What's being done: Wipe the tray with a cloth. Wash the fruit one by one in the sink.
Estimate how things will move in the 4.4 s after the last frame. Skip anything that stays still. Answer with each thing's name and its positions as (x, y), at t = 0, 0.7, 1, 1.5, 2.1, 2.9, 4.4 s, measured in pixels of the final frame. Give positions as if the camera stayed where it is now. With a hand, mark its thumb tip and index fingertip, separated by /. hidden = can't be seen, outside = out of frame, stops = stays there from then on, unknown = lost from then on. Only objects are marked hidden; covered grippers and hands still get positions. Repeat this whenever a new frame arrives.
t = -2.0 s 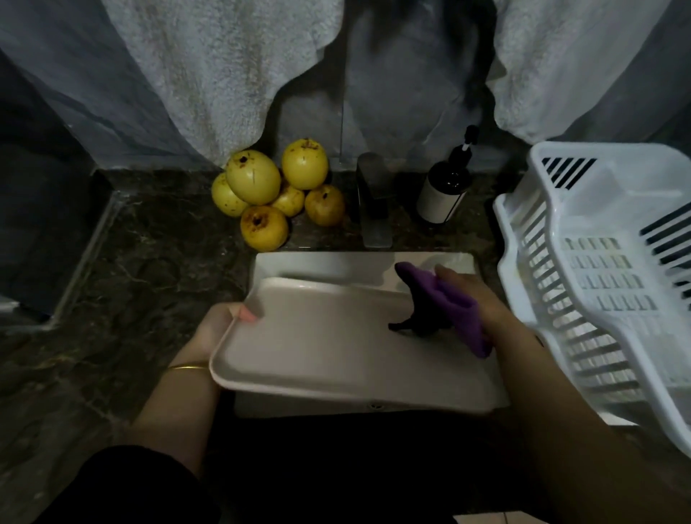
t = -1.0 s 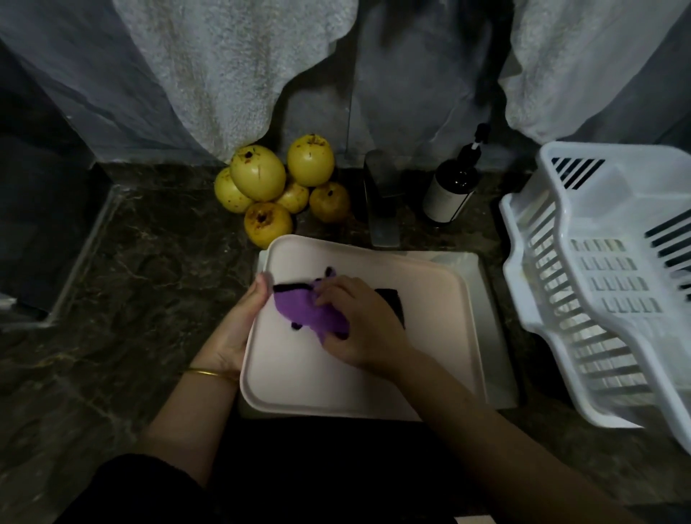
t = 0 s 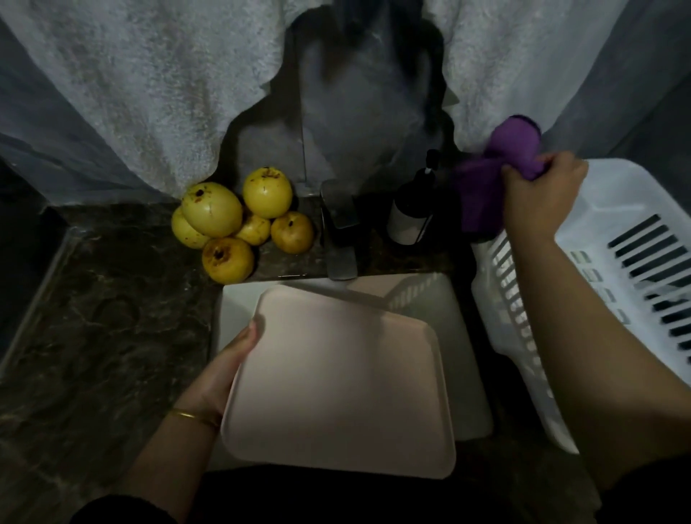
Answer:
pale pink rectangular tray: (341, 384) (343, 365) (344, 365) (331, 367) (297, 379) (196, 432) (80, 463)
purple and black cloth: (500, 171) (503, 181) (498, 190) (511, 194) stops
left hand: (263, 317)/(287, 317) (260, 310)/(291, 323) (262, 309)/(291, 318) (245, 314)/(282, 339) (195, 350)/(218, 360) (202, 389)/(161, 372) (114, 423)/(63, 416)
right hand: (512, 165)/(527, 162) (530, 165)/(543, 165) (513, 174)/(533, 159) (447, 238)/(448, 232) (393, 320)/(381, 328) (313, 373)/(304, 380) (203, 374)/(208, 370)

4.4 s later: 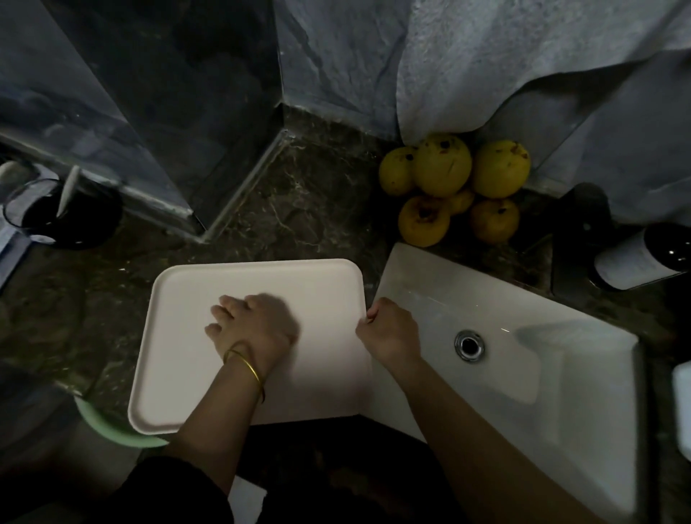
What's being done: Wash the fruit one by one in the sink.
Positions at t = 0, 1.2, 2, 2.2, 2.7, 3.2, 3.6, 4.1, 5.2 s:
pale pink rectangular tray: (255, 344) (234, 351) (240, 335) stops
yellow-green apple: (442, 165) (442, 165) (441, 160) (440, 162) (448, 162) (451, 264) (487, 314) (509, 337) (513, 313)
left hand: (284, 323)/(244, 294) (362, 294)/(353, 255) (392, 315)/(400, 283) (387, 320)/(390, 306) (384, 315)/(384, 305) (375, 318)/(374, 304) (391, 323)/(383, 315) (503, 310)/(521, 346) (537, 279)/(507, 291)
right hand: (366, 318)/(367, 316) (380, 304)/(385, 303) (411, 175)/(464, 129) (417, 173)/(460, 133) (420, 178)/(477, 137) (422, 282)/(473, 241) (459, 330)/(511, 289) (486, 351)/(531, 315) (563, 190)/(589, 167)

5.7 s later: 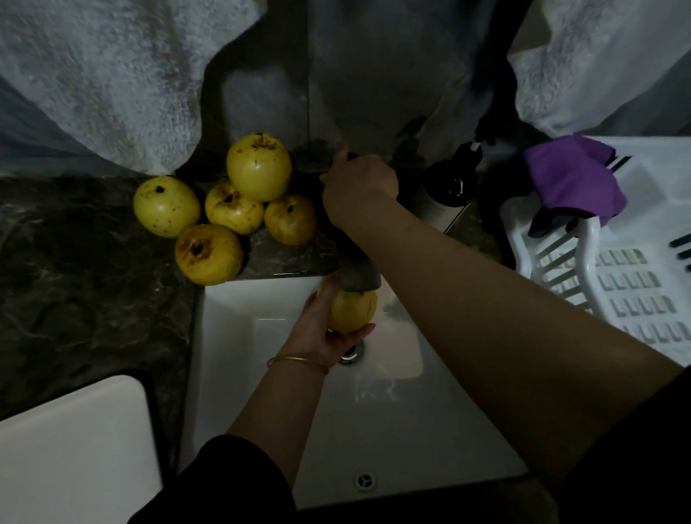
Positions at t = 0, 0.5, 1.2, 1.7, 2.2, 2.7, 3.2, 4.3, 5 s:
left hand: (347, 271)/(344, 281) (347, 276)/(344, 280) (344, 276)/(345, 282) (339, 279)/(346, 278) (341, 284)/(355, 292) (349, 288)/(339, 282) (355, 292)/(343, 284) (354, 292)/(345, 280) (321, 290)/(330, 284)
right hand: (331, 172)/(349, 134) (332, 170)/(349, 137) (332, 167)/(347, 151) (412, 201)/(393, 221) (342, 280)/(344, 284) (363, 285)/(354, 283) (354, 281)/(345, 282) (354, 283)/(347, 281) (357, 278)/(350, 282)

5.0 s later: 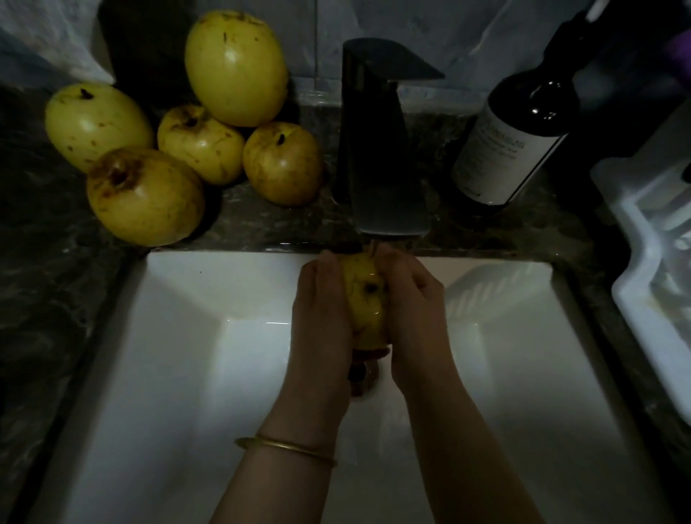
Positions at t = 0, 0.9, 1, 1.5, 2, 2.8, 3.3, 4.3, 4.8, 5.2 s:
yellow-green apple: (362, 299) (344, 293) (346, 291) (342, 293) (358, 304) (363, 304) (369, 301) (367, 300) stops
left hand: (321, 274)/(335, 271) (343, 250)/(356, 256) (346, 260)/(344, 251) (328, 279)/(345, 268) (330, 241)/(344, 256) (335, 248)/(357, 257) (391, 292)/(365, 245) (329, 254)/(343, 250) (340, 254)/(343, 247) (341, 260)/(345, 251)
right hand: (377, 251)/(365, 253) (347, 255)/(333, 246) (358, 246)/(347, 249) (349, 256)/(329, 242) (340, 252)/(335, 244) (365, 247)/(356, 245) (380, 244)/(365, 249) (361, 259)/(360, 245) (357, 278)/(354, 244) (357, 292)/(346, 238)

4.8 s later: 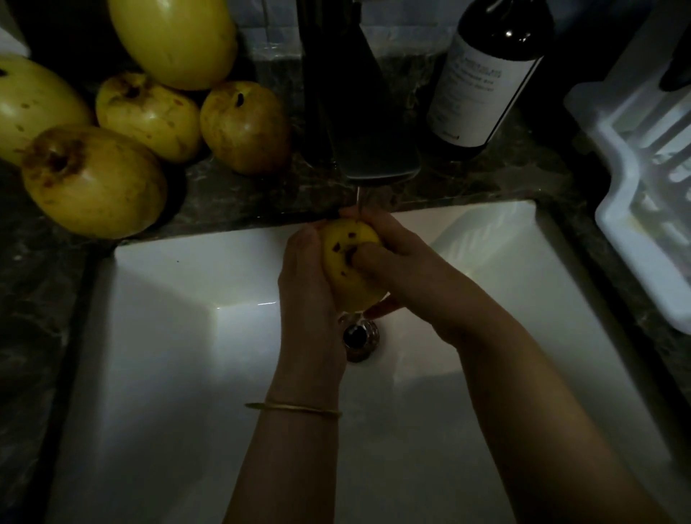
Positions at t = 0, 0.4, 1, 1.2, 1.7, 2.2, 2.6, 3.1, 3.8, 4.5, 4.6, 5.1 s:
yellow-green apple: (353, 265) (354, 260) (349, 260) (350, 262) (353, 253) (346, 253) (349, 255) (347, 258) (361, 249) (360, 253) (353, 252) (373, 253)
left hand: (325, 218)/(326, 213) (326, 223)/(328, 217) (321, 222)/(332, 215) (315, 216)/(328, 215) (363, 207)/(344, 215) (347, 215)/(332, 213) (309, 217)/(344, 226) (317, 223)/(350, 227) (308, 222)/(330, 217) (308, 224)/(318, 222) (300, 223)/(315, 219) (324, 217)/(332, 215)
right hand: (346, 240)/(338, 204) (349, 253)/(328, 198) (348, 233)/(341, 215) (346, 233)/(342, 217) (362, 197)/(340, 202) (360, 205)/(332, 212) (344, 211)/(332, 206) (371, 190)/(340, 207) (348, 213)/(344, 194) (349, 205)/(348, 214) (344, 224)/(335, 205) (350, 205)/(358, 209)

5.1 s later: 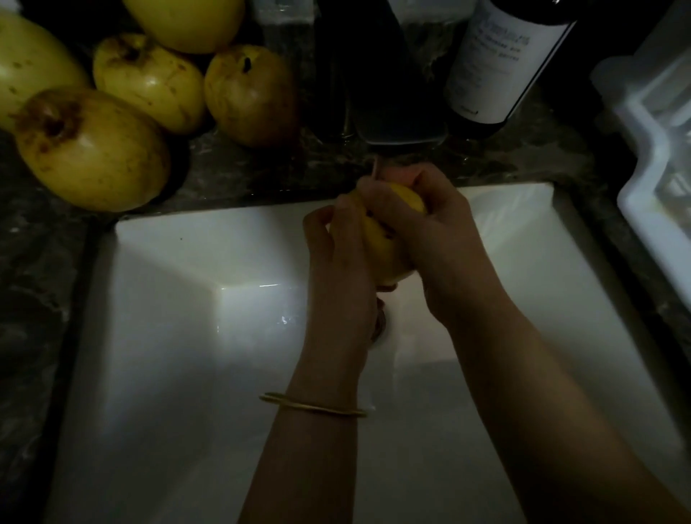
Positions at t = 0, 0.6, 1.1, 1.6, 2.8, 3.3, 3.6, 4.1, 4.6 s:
yellow-green apple: (385, 232) (348, 234) (370, 228) (382, 233) (349, 244) (362, 248) (359, 247) (360, 240) (361, 236)
left hand: (335, 194)/(343, 193) (337, 222)/(338, 221) (319, 217)/(391, 231) (312, 211)/(338, 208) (339, 205)/(345, 224) (349, 209)/(355, 217) (352, 213)/(359, 212) (359, 204)/(385, 241) (369, 186)/(352, 204)
right hand: (363, 180)/(372, 185) (348, 199)/(328, 185) (398, 151)/(363, 164) (409, 159)/(391, 177) (367, 192)/(356, 196) (365, 194)/(353, 198) (364, 196)/(352, 197) (358, 178)/(341, 171) (360, 171)/(339, 181)

